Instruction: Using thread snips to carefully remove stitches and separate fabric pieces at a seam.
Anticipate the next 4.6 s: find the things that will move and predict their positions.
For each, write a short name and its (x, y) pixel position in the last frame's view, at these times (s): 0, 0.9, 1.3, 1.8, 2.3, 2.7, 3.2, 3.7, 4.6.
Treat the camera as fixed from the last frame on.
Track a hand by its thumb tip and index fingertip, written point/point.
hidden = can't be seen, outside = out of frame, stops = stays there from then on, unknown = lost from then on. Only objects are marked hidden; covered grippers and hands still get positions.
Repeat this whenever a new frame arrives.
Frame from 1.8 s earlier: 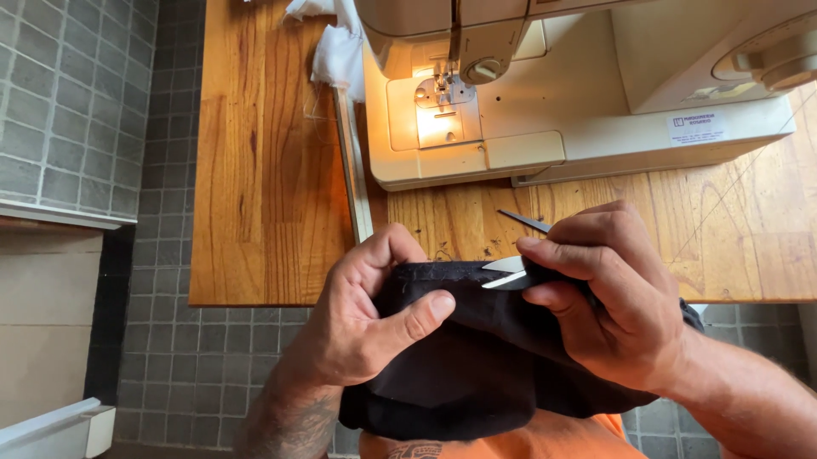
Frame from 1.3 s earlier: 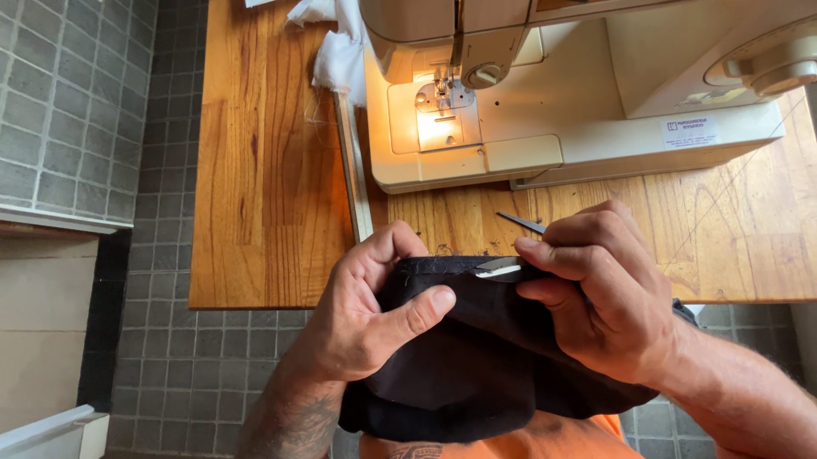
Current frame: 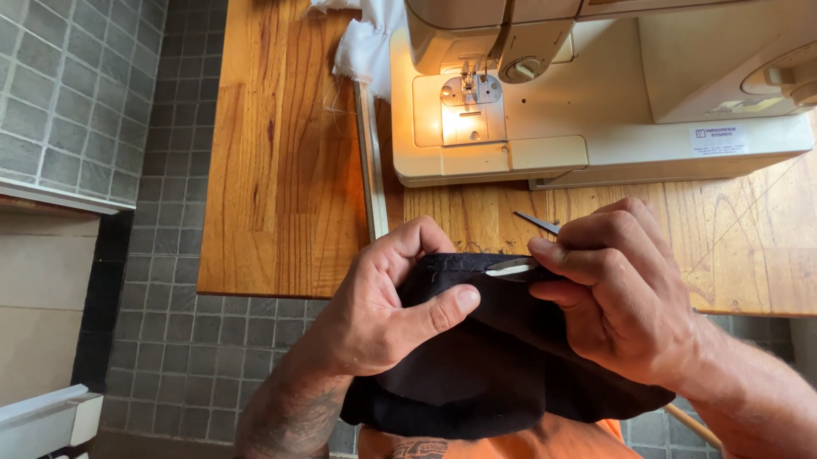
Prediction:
black fabric garment: (492, 348) (496, 345) (496, 349) (492, 352) (508, 348) (524, 340) (517, 345) (526, 343) (581, 323)
thread snips: (532, 266) (540, 265) (528, 268) (518, 276) (601, 215) (694, 217) (636, 289) (711, 269) (681, 298)
left hand: (471, 294)/(441, 287) (474, 293)/(444, 284) (480, 293)/(451, 284) (484, 292)/(455, 284) (475, 284)/(467, 272) (471, 290)/(458, 248) (411, 245)/(410, 243) (394, 262)/(418, 223) (593, 271)/(572, 267)
right hand: (544, 278)/(541, 247) (549, 271)/(547, 245) (538, 278)/(537, 250) (528, 281)/(524, 255) (517, 236)/(519, 223) (667, 197)/(649, 226) (580, 303)/(579, 302) (662, 276)/(653, 282) (658, 305)/(680, 276)

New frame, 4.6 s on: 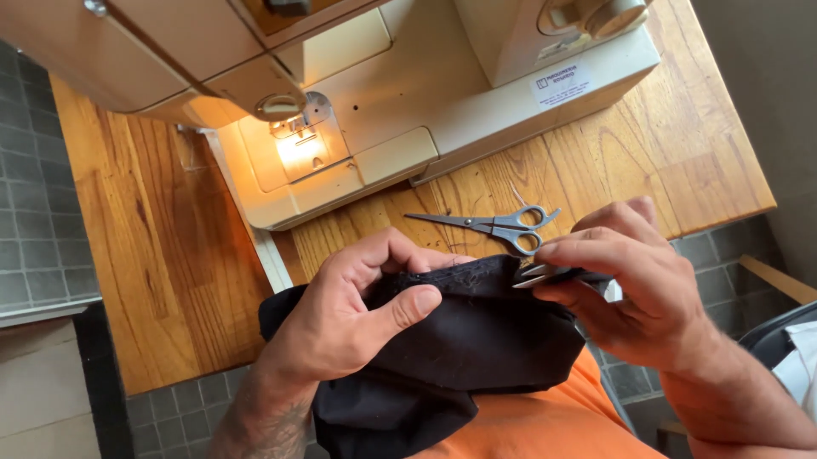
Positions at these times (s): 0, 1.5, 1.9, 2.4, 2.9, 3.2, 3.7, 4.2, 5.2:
black fabric garment: (440, 351) (436, 357) (434, 358) (430, 361) (424, 365) (423, 364) (437, 359) (450, 363) (458, 342)
thread snips: (557, 274) (506, 272) (492, 277) (483, 278) (495, 271) (474, 282) (602, 164) (569, 268) (549, 248)
left hand: (436, 293)/(427, 288) (437, 295)/(429, 283) (436, 295)/(428, 286) (437, 304)/(428, 284) (434, 307)/(424, 286) (437, 308)/(428, 283) (436, 304)/(423, 286) (492, 307)/(492, 268) (502, 260)/(510, 252)
right hand: (539, 287)/(549, 252) (509, 287)/(501, 248) (499, 293)/(489, 258) (488, 290)/(479, 253) (495, 282)/(490, 245) (475, 289)/(469, 262) (521, 180)/(532, 180) (511, 284)/(514, 289) (552, 267)/(529, 214)

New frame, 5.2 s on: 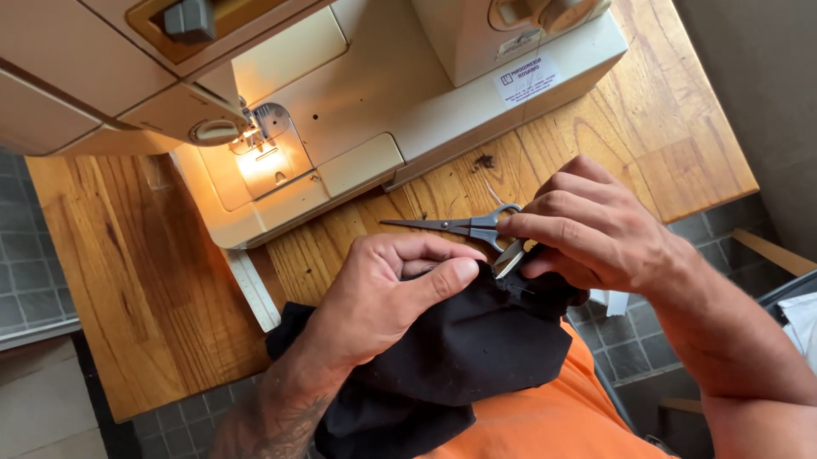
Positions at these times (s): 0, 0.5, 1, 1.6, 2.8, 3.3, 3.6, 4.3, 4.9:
black fabric garment: (434, 357) (431, 357) (430, 357) (430, 363) (414, 371) (417, 368) (418, 371) (414, 373) (403, 377)
thread snips: (521, 255) (513, 257) (534, 257) (508, 267) (477, 274) (475, 278) (484, 272) (482, 252) (478, 279)
left hand: (474, 269)/(484, 259) (468, 261)/(479, 257) (467, 262)/(481, 254) (452, 274)/(465, 224) (423, 278)/(434, 209) (425, 280)/(433, 209) (425, 279)/(433, 210) (420, 280)/(425, 205) (390, 294)/(403, 296)
right hand: (525, 274)/(499, 220) (518, 274)/(495, 222) (535, 279)/(517, 223) (505, 278)/(499, 232) (472, 280)/(470, 239) (472, 283)/(475, 246) (476, 281)/(474, 237) (476, 279)/(475, 242) (473, 296)/(468, 249)

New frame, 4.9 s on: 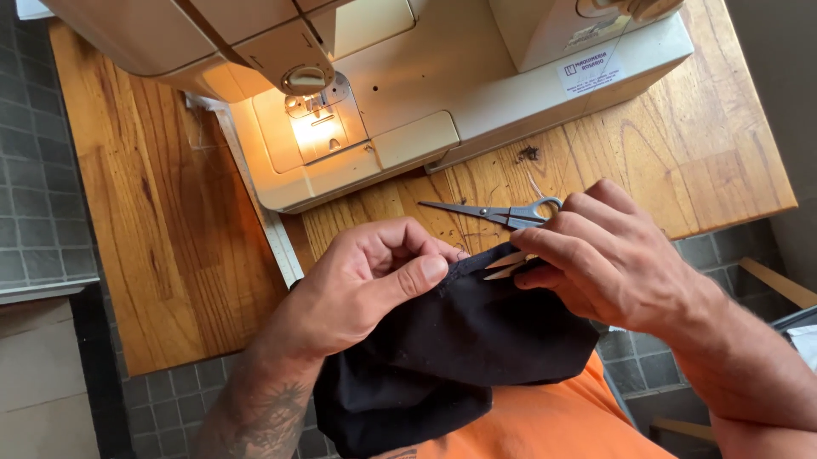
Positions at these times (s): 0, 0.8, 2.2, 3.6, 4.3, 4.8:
black fabric garment: (447, 347) (444, 349) (413, 367) (400, 368) (372, 383) (376, 382)
thread snips: (525, 261) (494, 270) (477, 272) (484, 269) (450, 284) (451, 285)
left hand: (442, 265)/(451, 269) (446, 274)/(447, 279) (442, 266)/(432, 283) (410, 281)/(417, 246) (357, 266)/(414, 231) (359, 257)/(416, 217)
right hand: (516, 278)/(519, 231) (494, 283)/(492, 251) (481, 280)/(474, 249) (484, 271)/(479, 245) (456, 295)/(447, 259) (456, 296)/(451, 263)

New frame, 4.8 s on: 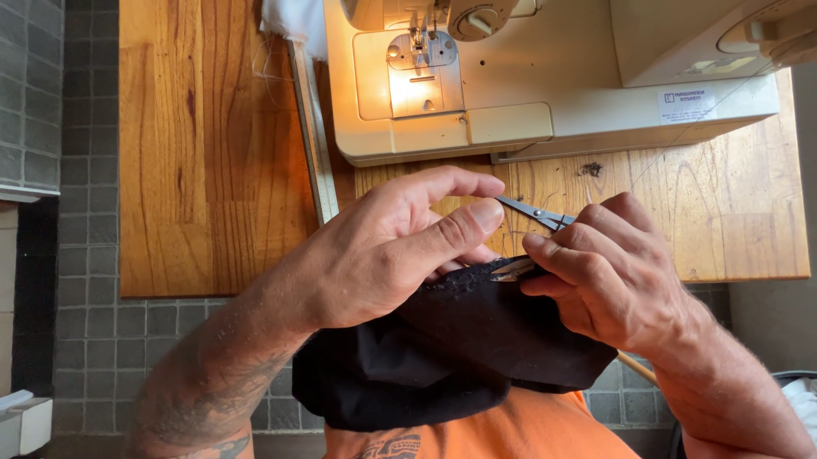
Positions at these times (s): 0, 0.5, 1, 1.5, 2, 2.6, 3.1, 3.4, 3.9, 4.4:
black fabric garment: (449, 344) (454, 346) (447, 349) (436, 350) (428, 355) (426, 357) (429, 357) (431, 356) (425, 355) (424, 355)
thread snips: (527, 268) (531, 273) (525, 272) (523, 272) (508, 272) (505, 280) (498, 278) (503, 284) (491, 279) (505, 280)
left hand: (487, 210)/(506, 193) (494, 212)/(515, 195) (490, 208)/(510, 193) (484, 213)/(503, 193) (476, 202)/(501, 203) (465, 285)/(483, 222) (471, 273)/(480, 220) (476, 276)/(483, 219) (478, 269)/(484, 215) (485, 269)/(492, 214)
right hand: (529, 279)/(532, 246) (533, 281)/(539, 251) (529, 283)/(533, 250) (525, 285)/(531, 250) (509, 280)/(512, 251) (510, 288)/(512, 256) (501, 287)/(505, 253) (510, 290)/(513, 264) (497, 291)/(500, 260) (514, 295)/(512, 255)

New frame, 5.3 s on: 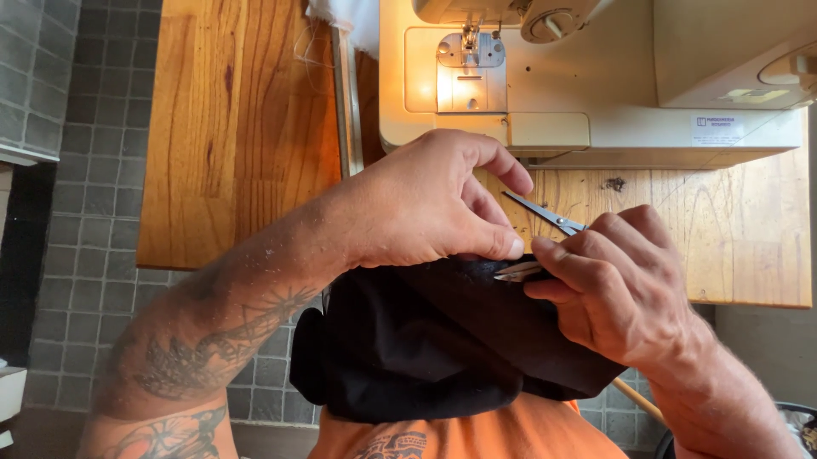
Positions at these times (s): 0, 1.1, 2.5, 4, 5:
black fabric garment: (454, 340) (450, 346) (515, 326) (522, 325) (525, 325)
thread snips: (531, 270) (530, 271) (670, 247) (681, 262) (673, 244)
left hand: (525, 251)/(529, 203) (527, 254)/(535, 200) (520, 209)/(476, 222) (486, 202)/(486, 211) (474, 196)/(469, 218)
right hand: (535, 279)/(543, 249) (531, 277)/(541, 252) (631, 228)/(623, 235) (615, 260)/(608, 258) (677, 264)/(659, 224)

